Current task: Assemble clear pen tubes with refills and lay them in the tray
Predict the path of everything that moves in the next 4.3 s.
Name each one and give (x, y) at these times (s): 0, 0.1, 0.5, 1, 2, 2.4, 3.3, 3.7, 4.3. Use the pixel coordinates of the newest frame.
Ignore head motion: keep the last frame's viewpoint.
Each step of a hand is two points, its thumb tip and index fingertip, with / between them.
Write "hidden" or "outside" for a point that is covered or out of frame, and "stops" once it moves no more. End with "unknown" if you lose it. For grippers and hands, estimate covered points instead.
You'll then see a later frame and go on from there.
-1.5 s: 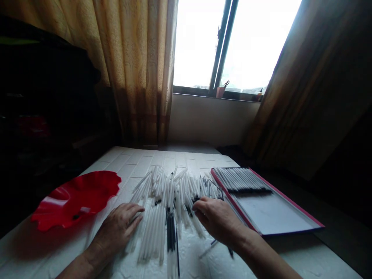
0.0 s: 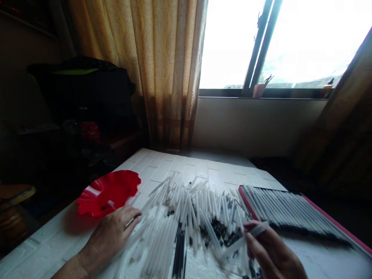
clear pen tube: hidden (258, 236) (263, 229) (252, 231) (227, 230) (226, 231) (213, 228) (197, 241) (184, 231)
black ink refill: hidden hidden hidden hidden (183, 215) (183, 218) (182, 213) (193, 236) hidden
left hand: (140, 218)/(143, 218) (151, 222)/(156, 223) (205, 242)/(208, 247) (206, 243)/(205, 245) (174, 207)/(166, 206) (177, 208)/(170, 209) (172, 208)/(164, 206) (186, 227)/(186, 226) (185, 223)/(187, 225)

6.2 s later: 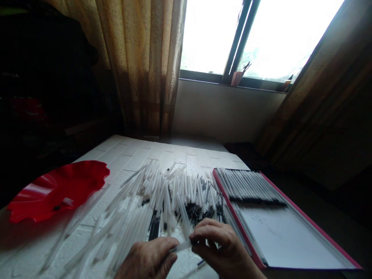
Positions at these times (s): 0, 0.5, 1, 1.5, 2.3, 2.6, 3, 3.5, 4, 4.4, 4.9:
clear pen tube: (181, 246) (183, 250) (181, 244) (183, 251) (181, 248) (179, 244) (181, 246) (179, 241) (182, 236) (191, 224) (204, 218)
left hand: (175, 252)/(184, 247) (173, 258)/(178, 255) (172, 251)/(179, 248) (172, 259)/(178, 256) (171, 256)/(177, 252) (170, 253)/(176, 252) (171, 255)/(178, 251) (170, 251)/(177, 249) (168, 247)/(175, 247) (165, 237)/(165, 248) (143, 210)/(150, 205)
right hand: (191, 246)/(189, 244) (191, 245)/(196, 255) (194, 240)/(189, 234) (192, 239)/(203, 261) (193, 235)/(199, 254) (194, 240)/(191, 241) (192, 234)/(198, 253) (192, 238)/(191, 244) (201, 228)/(194, 220) (211, 213)/(207, 212) (222, 204)/(216, 206)

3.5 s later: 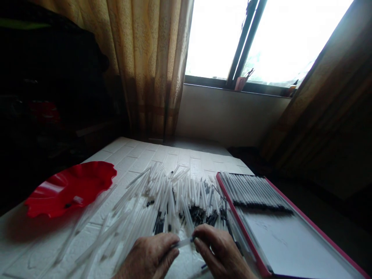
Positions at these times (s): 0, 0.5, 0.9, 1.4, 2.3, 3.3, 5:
clear pen tube: (184, 243) (186, 238) (195, 227) (210, 223) (227, 217) (179, 223) (178, 242)
left hand: (175, 251)/(181, 250) (173, 247)/(180, 248) (170, 238)/(170, 248) (149, 210)/(155, 206) (172, 222)/(180, 225) (159, 204)/(155, 202) (170, 232)/(165, 239)
right hand: (196, 239)/(195, 246) (205, 230)/(198, 222) (215, 215)/(211, 215) (226, 207)/(220, 209) (244, 202)/(237, 203) (194, 235)/(186, 226) unknown

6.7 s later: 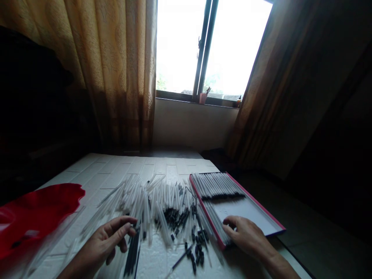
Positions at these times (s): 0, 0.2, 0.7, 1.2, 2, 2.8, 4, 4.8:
clear pen tube: hidden hidden hidden hidden (151, 233) (160, 227) (164, 210) (173, 199)
left hand: (133, 224)/(135, 223) (127, 219)/(129, 217) (91, 201)/(92, 200) (94, 203)/(94, 200) (142, 236)/(148, 230) (106, 221)/(110, 218) (66, 245)/(75, 239) (135, 259)/(135, 254)
right hand: (227, 225)/(222, 226) (225, 222)/(220, 223) (217, 216)/(212, 215) (163, 227)/(166, 229) (159, 236)/(155, 235) (163, 219)/(159, 221) (167, 218)/(163, 210) (175, 207)/(171, 200)

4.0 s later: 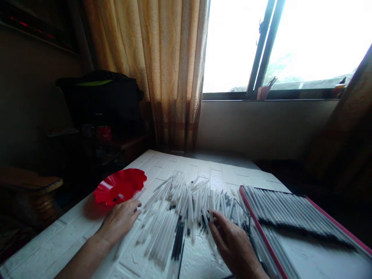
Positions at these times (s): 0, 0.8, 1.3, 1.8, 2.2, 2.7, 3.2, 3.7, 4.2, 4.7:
clear pen tube: (210, 213) (221, 205) (218, 206) (216, 207) (209, 219) (197, 227) (196, 231) (197, 235) (200, 235) (192, 226)
black ink refill: hidden hidden hidden (175, 230) (169, 221) (173, 222) (175, 223) (194, 233) hidden hidden
left hand: (138, 210)/(142, 209) (181, 246)/(182, 242) (176, 248)/(183, 237) (172, 233)/(174, 234) (159, 219)/(164, 223) (161, 218)/(163, 223) (161, 219)/(164, 224) (199, 218)/(199, 203) (199, 233)/(200, 226) (194, 220)/(194, 222)
right hand: (213, 223)/(209, 213) (224, 215)/(218, 205) (221, 217)/(214, 208) (220, 218)/(213, 212) (213, 226)/(205, 222) (209, 235)/(199, 230) (208, 236)/(197, 230) (204, 240)/(198, 240) (201, 237)/(196, 237) (217, 216)/(214, 217)

